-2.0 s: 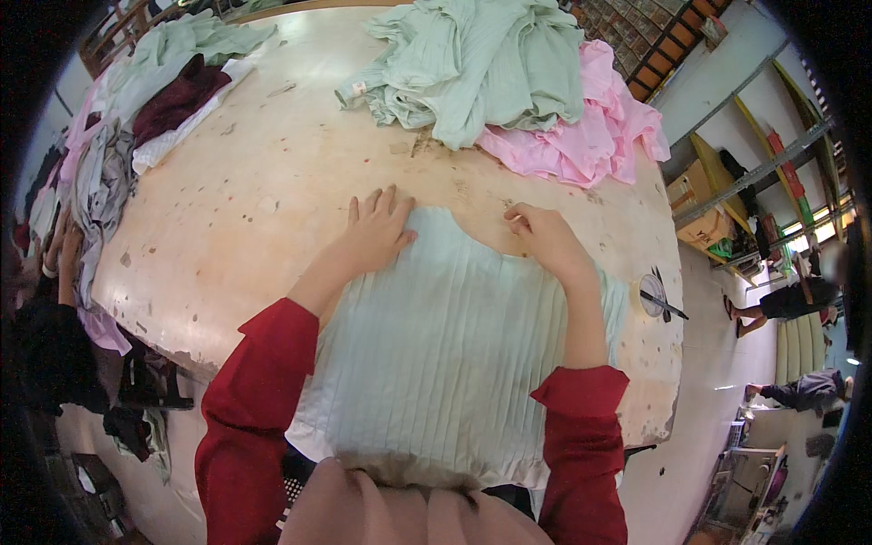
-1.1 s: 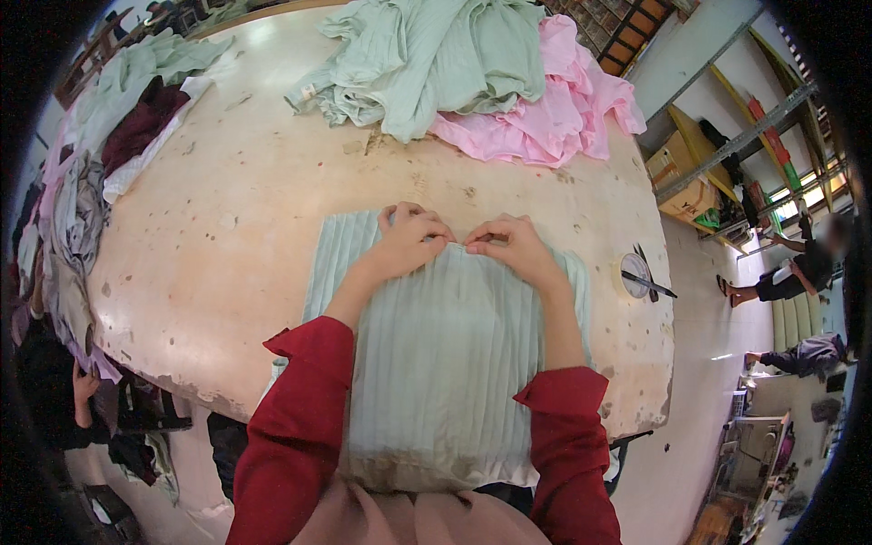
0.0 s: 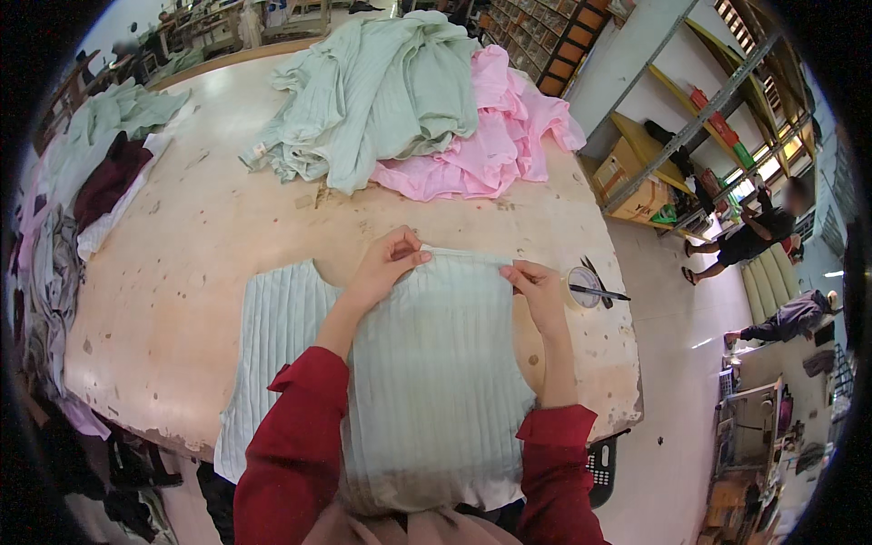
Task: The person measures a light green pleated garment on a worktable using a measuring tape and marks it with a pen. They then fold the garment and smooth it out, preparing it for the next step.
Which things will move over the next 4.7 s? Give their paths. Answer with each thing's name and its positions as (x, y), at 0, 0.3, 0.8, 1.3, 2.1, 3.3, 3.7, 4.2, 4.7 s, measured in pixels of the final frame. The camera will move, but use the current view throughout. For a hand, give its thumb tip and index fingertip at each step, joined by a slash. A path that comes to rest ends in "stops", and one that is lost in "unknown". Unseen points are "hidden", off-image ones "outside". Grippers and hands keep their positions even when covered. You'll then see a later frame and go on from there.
light green pleated sleeveless top: (402, 416) (401, 411) (400, 415) (395, 437) (408, 433) (406, 419) (393, 418) (389, 417) (386, 408)
left hand: (428, 259)/(416, 259) (429, 257)/(418, 249) (429, 255)/(427, 245) (472, 268)/(470, 254) (461, 238)/(458, 233) (444, 236)/(443, 215) (305, 328)/(299, 297) (362, 288)/(361, 280) (358, 283)/(359, 278)
right hand: (500, 270)/(498, 270) (496, 267)/(498, 253) (509, 258)/(507, 253) (523, 371)/(521, 378) (526, 403)/(535, 382) (482, 397)/(492, 362) (481, 369)/(489, 327) (386, 291)/(388, 281) (392, 281)/(391, 280)

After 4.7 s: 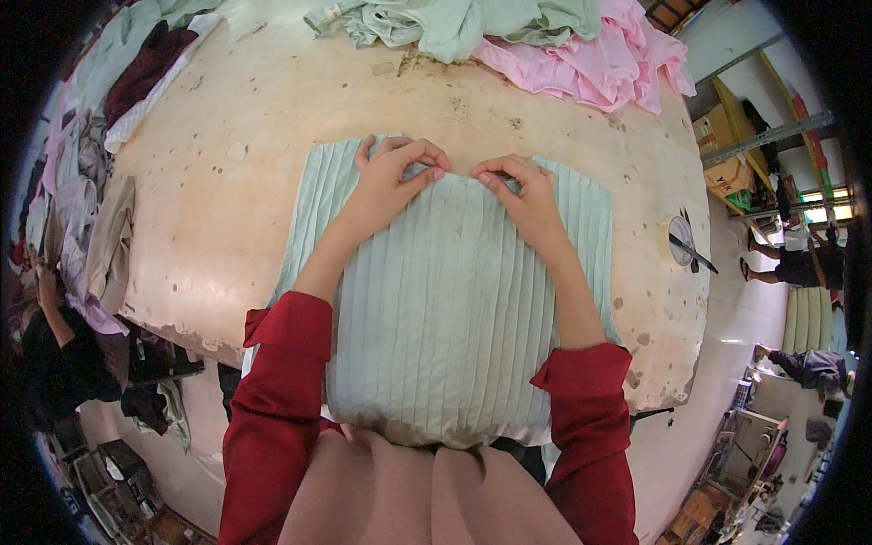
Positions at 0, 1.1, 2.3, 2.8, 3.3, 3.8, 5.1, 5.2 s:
light green pleated sleeveless top: (444, 327) (437, 338) (445, 282) (447, 309) (447, 314) (460, 304) (472, 267) (471, 268)
left hand: (439, 173)/(441, 168) (332, 315)/(314, 267) (351, 255)/(336, 202) (332, 313)/(313, 258) (377, 304)/(356, 248) (339, 140)/(332, 128) (240, 352)/(266, 316) (295, 230)/(305, 202)
right hand: (481, 178)/(478, 176) (543, 328)/(572, 282) unknown

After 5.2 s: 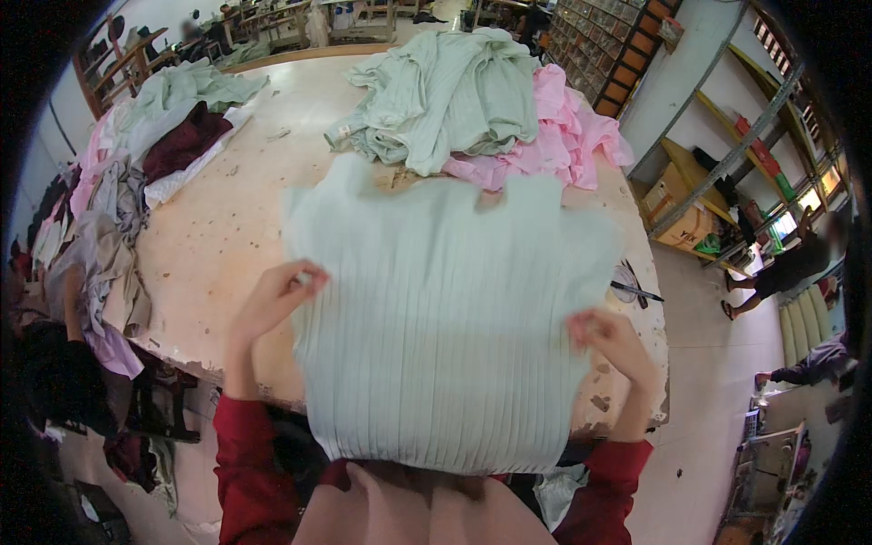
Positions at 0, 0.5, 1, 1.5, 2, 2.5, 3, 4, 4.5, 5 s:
light green pleated sleeveless top: (447, 320) (436, 342) (429, 336) (436, 312) (443, 314) (460, 311) (451, 294) (443, 300) stops
left hand: (321, 290)/(326, 275) (318, 263)/(302, 238) (337, 233)/(333, 209) (343, 219)/(339, 193) (290, 297)/(278, 303) (445, 301)/(454, 287) (577, 303)/(582, 306) (583, 317)/(583, 310) (582, 317)/(584, 314) (577, 328)/(577, 326)
right hand: (574, 334)/(567, 327) (548, 281)/(557, 264) unknown

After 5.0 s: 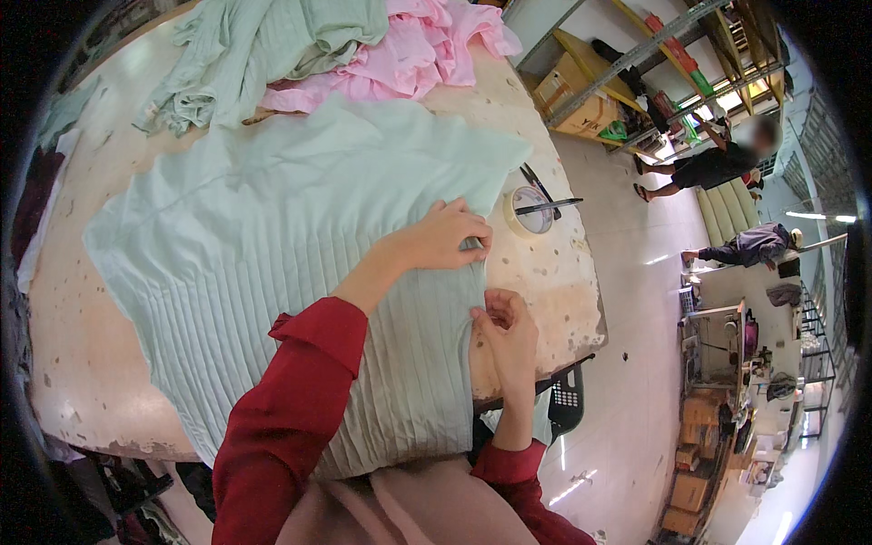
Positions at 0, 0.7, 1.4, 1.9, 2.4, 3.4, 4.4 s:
light green pleated sleeveless top: (305, 267) (307, 266) (298, 269) (291, 312) (281, 271) (265, 300) (286, 242)
left hand: (476, 260)/(476, 257) (484, 272)/(481, 264) (494, 258)/(502, 236) (145, 330)/(133, 324) (160, 356)/(145, 351) (124, 312)/(121, 289) (212, 324)/(187, 287)
right hand: (477, 312)/(488, 296) (498, 312)/(505, 288) (475, 289)/(507, 263) (194, 308)/(180, 296) (149, 289)/(143, 289) (463, 212)/(452, 198) (413, 237)/(452, 182)

